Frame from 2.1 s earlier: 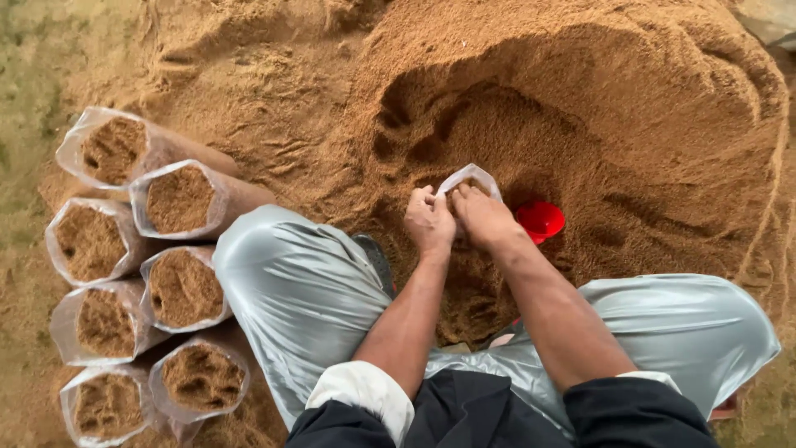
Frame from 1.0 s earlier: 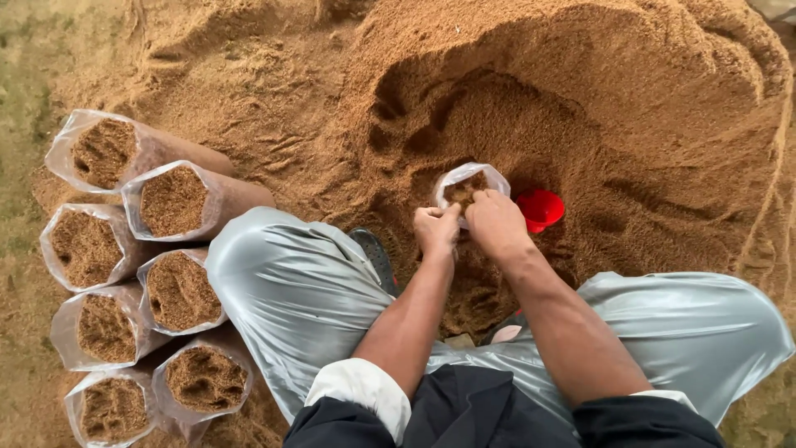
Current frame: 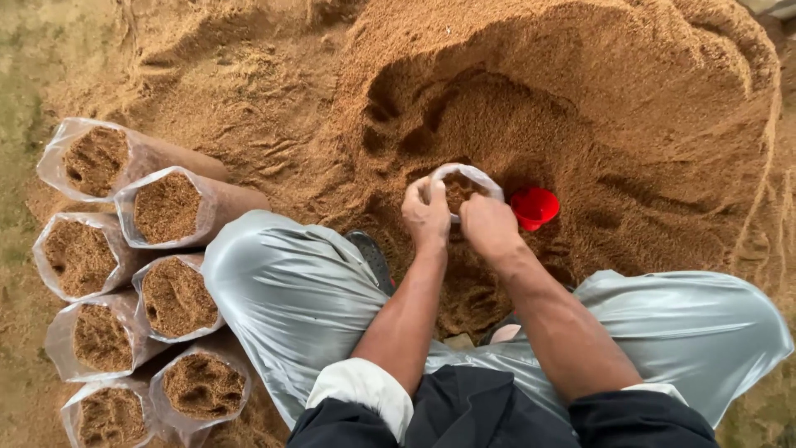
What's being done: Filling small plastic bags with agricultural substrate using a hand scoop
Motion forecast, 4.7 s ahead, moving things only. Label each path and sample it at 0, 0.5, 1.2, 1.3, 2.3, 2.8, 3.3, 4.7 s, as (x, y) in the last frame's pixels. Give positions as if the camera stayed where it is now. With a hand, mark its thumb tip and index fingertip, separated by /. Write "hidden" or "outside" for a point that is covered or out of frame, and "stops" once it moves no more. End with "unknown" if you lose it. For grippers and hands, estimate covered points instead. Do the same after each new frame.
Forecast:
red plastic funnel scoop: (534, 207) (534, 207) (526, 209) (540, 212) (546, 188) (521, 176) (543, 190) (551, 203)
left hand: (438, 185)/(433, 184) (430, 189)/(428, 180) (432, 191)/(425, 180) (436, 191)/(425, 181) (457, 199)/(462, 186) (461, 195)/(457, 168) (445, 200)/(425, 178) (425, 184)/(421, 175)
right hand: (475, 213)/(476, 218) (458, 215)/(446, 195) (537, 213)/(545, 222) (554, 211)/(563, 224) (560, 190)/(561, 192) (514, 182)/(541, 170) (537, 190)/(569, 188) (465, 219)/(454, 197)

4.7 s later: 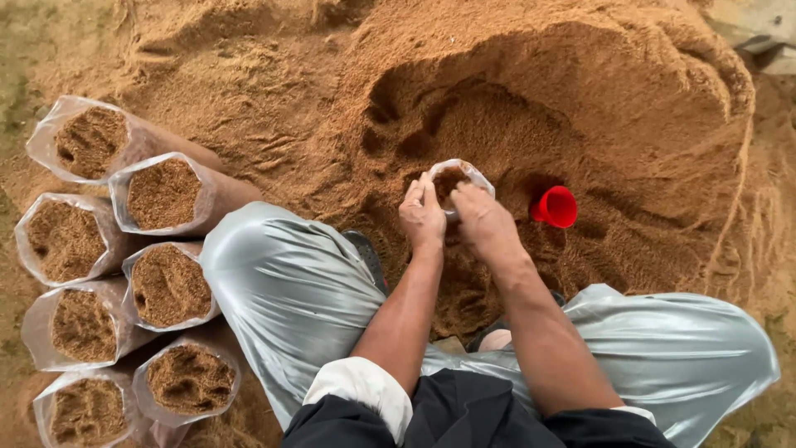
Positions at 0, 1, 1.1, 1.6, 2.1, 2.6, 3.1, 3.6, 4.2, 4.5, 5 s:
left hand: (429, 181)/(425, 172) (442, 200)/(422, 190) (435, 194)/(424, 184) (437, 190)/(432, 181) (439, 191)/(436, 183) (444, 194)/(438, 187) (440, 190)/(436, 183) (441, 182)/(437, 173) (440, 182)/(429, 173) (447, 195)/(446, 192) (444, 188)/(440, 181)
right hand: (466, 218)/(457, 195) (465, 213)/(466, 220) (464, 213)/(464, 220) (465, 214)/(457, 194) (455, 210)/(446, 200) (467, 217)/(466, 216) (447, 235)/(444, 209) (469, 216)/(456, 182) (465, 213)/(458, 208) (474, 203)/(476, 219) (459, 214)/(453, 193)

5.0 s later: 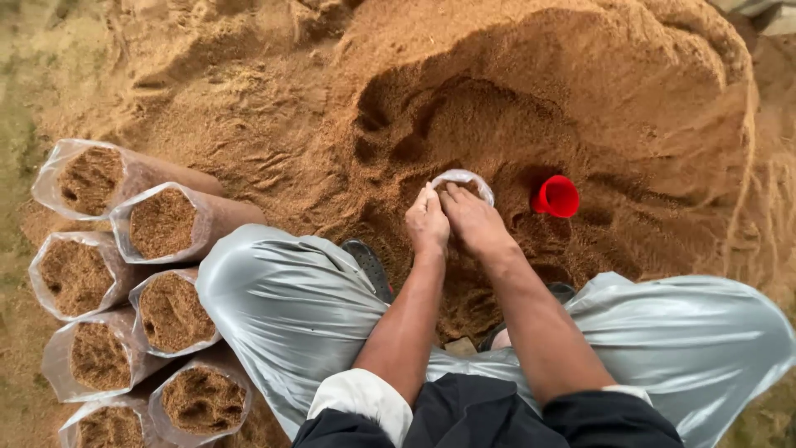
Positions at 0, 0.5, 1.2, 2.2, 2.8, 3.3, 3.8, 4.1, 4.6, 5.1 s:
red plastic funnel scoop: (556, 197) (556, 197) (556, 197) (629, 225) (557, 177) (516, 165) (528, 177) (530, 235) stops
clear plastic bag of substrate: (463, 190) (461, 190) (457, 199) (461, 195) (465, 185) (462, 182) (454, 193) (453, 190) (448, 206) (434, 206)
left hand: (432, 190)/(429, 184) (436, 182)/(423, 175) (428, 182)/(427, 179) (446, 188)/(421, 187) (453, 190)/(440, 198) (451, 186)/(447, 195) (441, 195)/(435, 202) (431, 181)/(415, 171) (428, 200)/(428, 192) (417, 193)/(422, 188)
right hand: (452, 215)/(444, 195) (462, 210)/(463, 218) (497, 166)/(500, 169) (623, 238)/(651, 238) (555, 183)/(565, 182) (517, 179)/(533, 162) (525, 180)/(556, 176) (498, 177)/(523, 159) (433, 222)/(444, 200) (447, 231)/(445, 226)

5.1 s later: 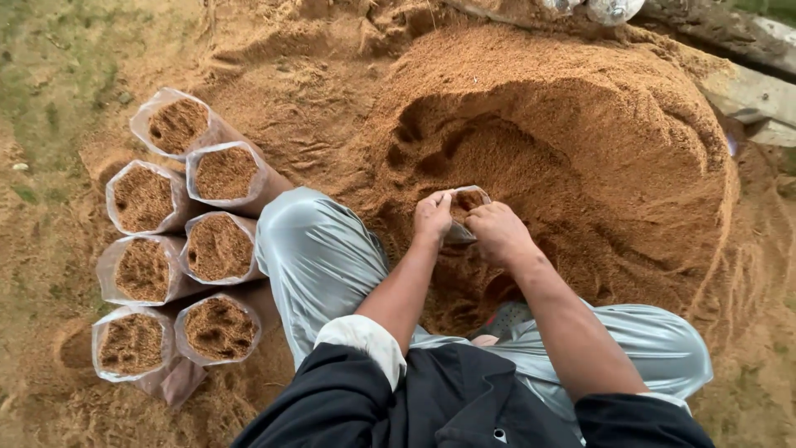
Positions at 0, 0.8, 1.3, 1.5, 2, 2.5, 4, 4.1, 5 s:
clear plastic bag of substrate: (464, 209) (467, 198) (469, 196) (469, 198) (466, 197) (469, 195) (477, 193) stops
left hand: (450, 196)/(455, 193) (448, 201)/(446, 196) (451, 199)/(447, 192) (450, 202)/(446, 195) (461, 208)/(437, 198) (447, 194)/(444, 184) (453, 193)/(450, 186) (453, 194)/(451, 188) (450, 200)/(446, 189)
right hand: (474, 231)/(472, 227) (466, 230)/(461, 226) (468, 226)/(458, 215) (464, 230)/(461, 222) (483, 210)/(484, 215) (466, 221)/(462, 217) (470, 214)/(463, 200) (473, 212)/(468, 200) (470, 219)/(462, 212)

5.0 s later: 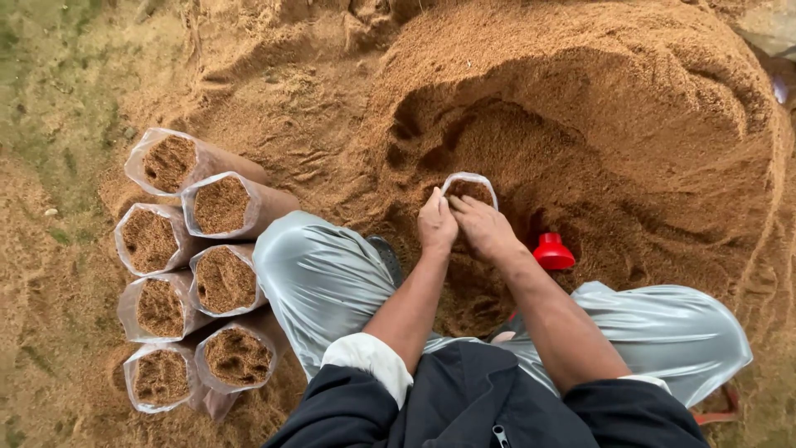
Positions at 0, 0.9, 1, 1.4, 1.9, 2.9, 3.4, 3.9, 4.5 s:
red plastic funnel scoop: (552, 253) (552, 253) (552, 253) (552, 253) (552, 253) (544, 246) (593, 222) (606, 191) (574, 182)
left hand: (442, 200)/(439, 189) (444, 209)/(437, 196) (439, 204)/(434, 196) (445, 203)/(440, 193) (447, 202)/(442, 190) (447, 199)/(441, 190) (448, 198)/(440, 190) (454, 195)/(440, 188) (457, 194)/(439, 181)
right hand: (463, 220)/(455, 213) (456, 217)/(449, 208) (464, 216)/(455, 203) (473, 217)/(473, 222) (471, 205)/(465, 186) (555, 257)/(558, 236) (630, 218)/(611, 225) (593, 196)/(620, 197) (567, 182)/(578, 179)

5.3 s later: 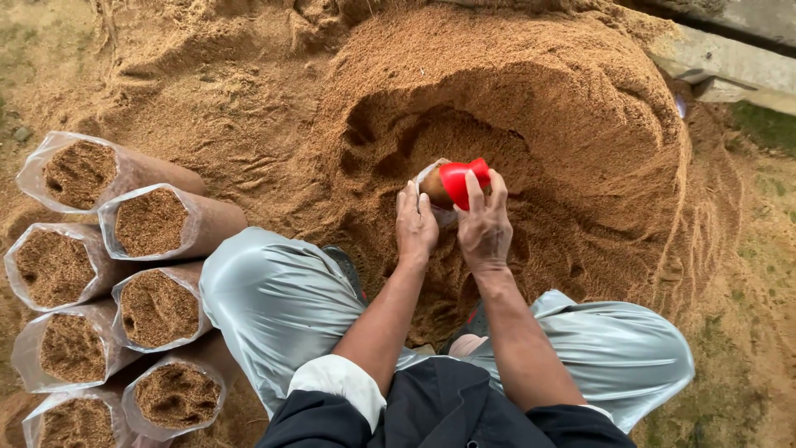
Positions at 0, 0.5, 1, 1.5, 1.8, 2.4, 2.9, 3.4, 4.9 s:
red plastic funnel scoop: (464, 182) (506, 213) (520, 231) stops
clear plastic bag of substrate: (433, 189) (431, 202) (423, 200) (422, 205) (425, 203) stops
left hand: (424, 197)/(410, 185) (419, 222)/(396, 195) (402, 215)/(400, 212) (403, 220)/(394, 226) (411, 212)/(405, 220) (404, 214)/(403, 209) (404, 211)/(402, 216) (411, 208)/(406, 214) (409, 204)/(407, 211)
right hand: (457, 201)/(471, 170) (505, 218)/(521, 224) (446, 233)/(427, 196) (444, 225)/(422, 204) (444, 220)/(443, 224) (425, 216)/(418, 211) (424, 224)/(411, 212) (433, 224)/(431, 228) (432, 226)/(423, 214)

